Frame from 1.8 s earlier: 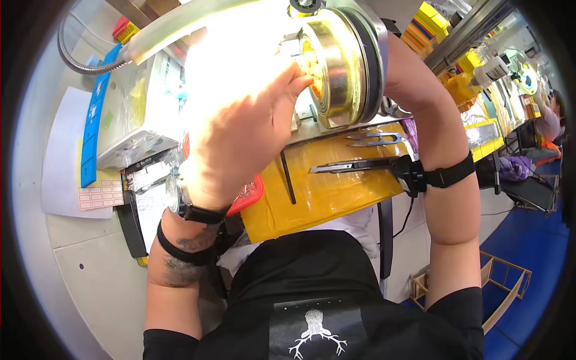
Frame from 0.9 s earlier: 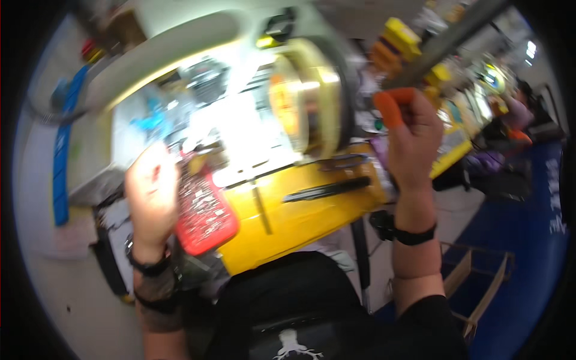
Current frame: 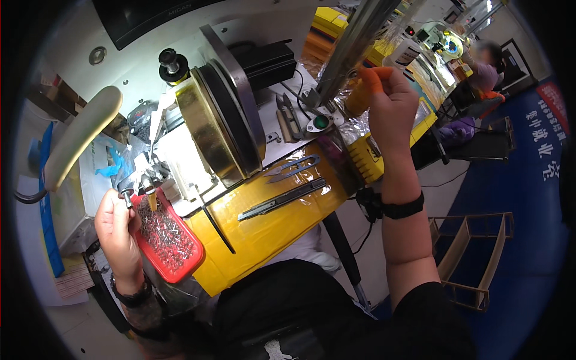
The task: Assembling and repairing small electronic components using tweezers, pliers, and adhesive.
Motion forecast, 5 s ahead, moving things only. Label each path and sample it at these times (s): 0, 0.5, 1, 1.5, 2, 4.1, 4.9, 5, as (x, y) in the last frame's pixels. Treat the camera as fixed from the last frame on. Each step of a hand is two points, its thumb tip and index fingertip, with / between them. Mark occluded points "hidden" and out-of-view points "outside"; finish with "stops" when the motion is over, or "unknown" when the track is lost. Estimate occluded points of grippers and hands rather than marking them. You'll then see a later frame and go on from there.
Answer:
left hand: (119, 196)/(124, 213) (124, 193)/(129, 208) (113, 179)/(112, 181) (126, 170)/(126, 168) (185, 236)/(168, 236) (130, 190)/(128, 139) (137, 154)/(146, 141) (141, 156)/(148, 141)
right hand: (364, 71)/(363, 75) (362, 82)/(357, 83) (440, 150)/(442, 142) (212, 283)/(210, 272) (162, 183)/(161, 179) (169, 161)/(168, 173) (161, 151)/(160, 145) (160, 150)/(160, 142)

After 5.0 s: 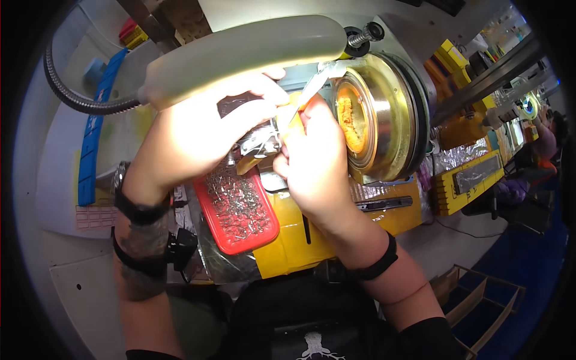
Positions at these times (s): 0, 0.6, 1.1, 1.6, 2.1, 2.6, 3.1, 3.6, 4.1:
blue thread snips: (387, 182) (387, 182) (387, 182) (387, 182) hidden hidden hidden (422, 189) (421, 189)
thin black stick tool: (307, 229) (312, 222) (317, 216) (316, 190) (354, 225) (344, 212) (306, 211) stops
left hand: (257, 112)/(270, 99) (258, 108)/(258, 106) (266, 201)/(242, 200) (257, 198)/(245, 200) (255, 197)/(243, 200) (259, 201)/(245, 200) (248, 202)/(230, 206) (256, 208)/(236, 212) (187, 145)/(180, 156)
right hand: (277, 114)/(277, 106) (288, 183)/(284, 159) (319, 216)/(314, 204) (302, 198)/(302, 178) (326, 234)/(337, 224) (318, 241)/(327, 196) (342, 220)/(335, 213) (416, 179)/(418, 162) (401, 182)/(402, 174)

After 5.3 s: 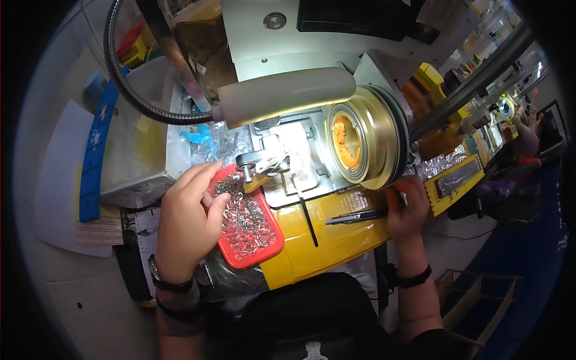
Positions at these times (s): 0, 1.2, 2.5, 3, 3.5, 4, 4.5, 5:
blue thread snips: (402, 198) (405, 197) (405, 194) (404, 192) (363, 265) (316, 198) (315, 195) (347, 237)
left hand: (220, 196)/(221, 167) (237, 169)/(238, 172) (237, 171)/(237, 174) (237, 171)/(238, 173) (225, 169)/(223, 177) (207, 136)/(221, 128) (227, 144)/(235, 158) (115, 115)/(137, 120)
right hand: (391, 189)/(393, 184) (394, 186)/(397, 180) (395, 186)/(397, 179) (395, 185)/(397, 177) (366, 263)/(341, 249) (327, 160)/(304, 200) (319, 158)/(309, 187) (364, 218)/(327, 239)

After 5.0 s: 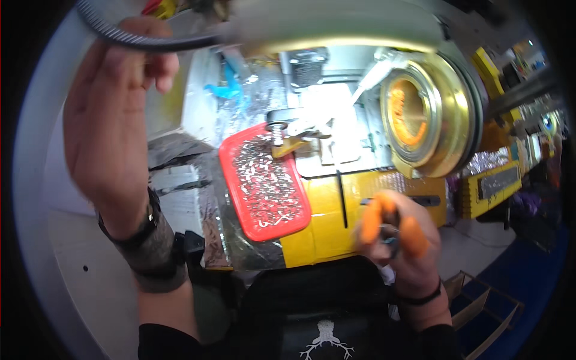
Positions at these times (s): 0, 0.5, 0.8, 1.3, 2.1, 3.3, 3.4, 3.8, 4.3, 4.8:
blue thread snips: (390, 232) (422, 174) (431, 175) stops
white glue bottle: (532, 131) (532, 131) (532, 131) (532, 131) (532, 131) (532, 131) (532, 131) hidden (479, 162) (468, 153)
left hand: (108, 61)/(137, 65) (120, 53)/(118, 53) (179, 91)/(166, 79) (286, 146)/(283, 99) (356, 108)/(365, 30) (307, 162)/(312, 161) (308, 155)/(315, 153) (341, 165)/(350, 158) (339, 168)/(344, 161) (345, 169)/(345, 158)
right hand: (414, 213)/(363, 227) (418, 193)/(429, 172) (371, 216)/(360, 194) (336, 118)/(335, 115) (341, 122)/(331, 117) (514, 186)/(512, 174) (538, 154)/(542, 148) unknown

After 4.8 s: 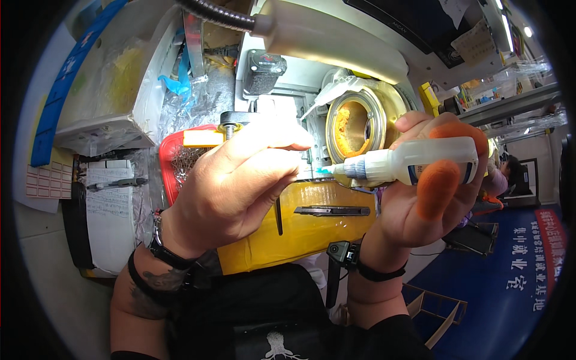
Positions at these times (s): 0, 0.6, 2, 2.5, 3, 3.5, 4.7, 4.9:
black utility knife: (333, 211) (333, 211) (349, 217) (391, 239) (364, 229) (384, 232) hidden hidden
white glue bottle: (409, 162) (491, 211) (463, 155) stops
left hand: (289, 176)/(293, 165) (268, 173)/(278, 169) (251, 166)/(257, 164) (272, 170)/(287, 160) (287, 172)/(289, 167) (282, 173)/(296, 162) (305, 185)/(302, 185) (301, 172)/(298, 168)
right hand: (450, 167)/(440, 116) (512, 228)/(514, 194) (361, 229)/(367, 209) (378, 250)/(388, 225) (349, 226)/(358, 216) (401, 249)/(395, 222) (330, 190)/(334, 187) (330, 186)/(343, 183)

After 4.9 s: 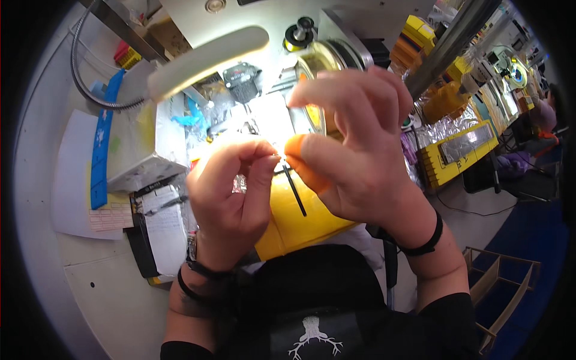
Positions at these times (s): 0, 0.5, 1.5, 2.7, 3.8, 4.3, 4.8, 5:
left hand: (267, 152)/(265, 149) (273, 149)/(261, 149) (267, 153)/(266, 152) (285, 111)/(281, 110) (191, 157)/(188, 165) (193, 158)/(188, 166) (194, 160)/(190, 167) (198, 160)/(193, 169)
right hand: (301, 156)/(310, 150) (304, 146)/(309, 143) (304, 153)/(309, 138) (336, 103)/(333, 101) unknown

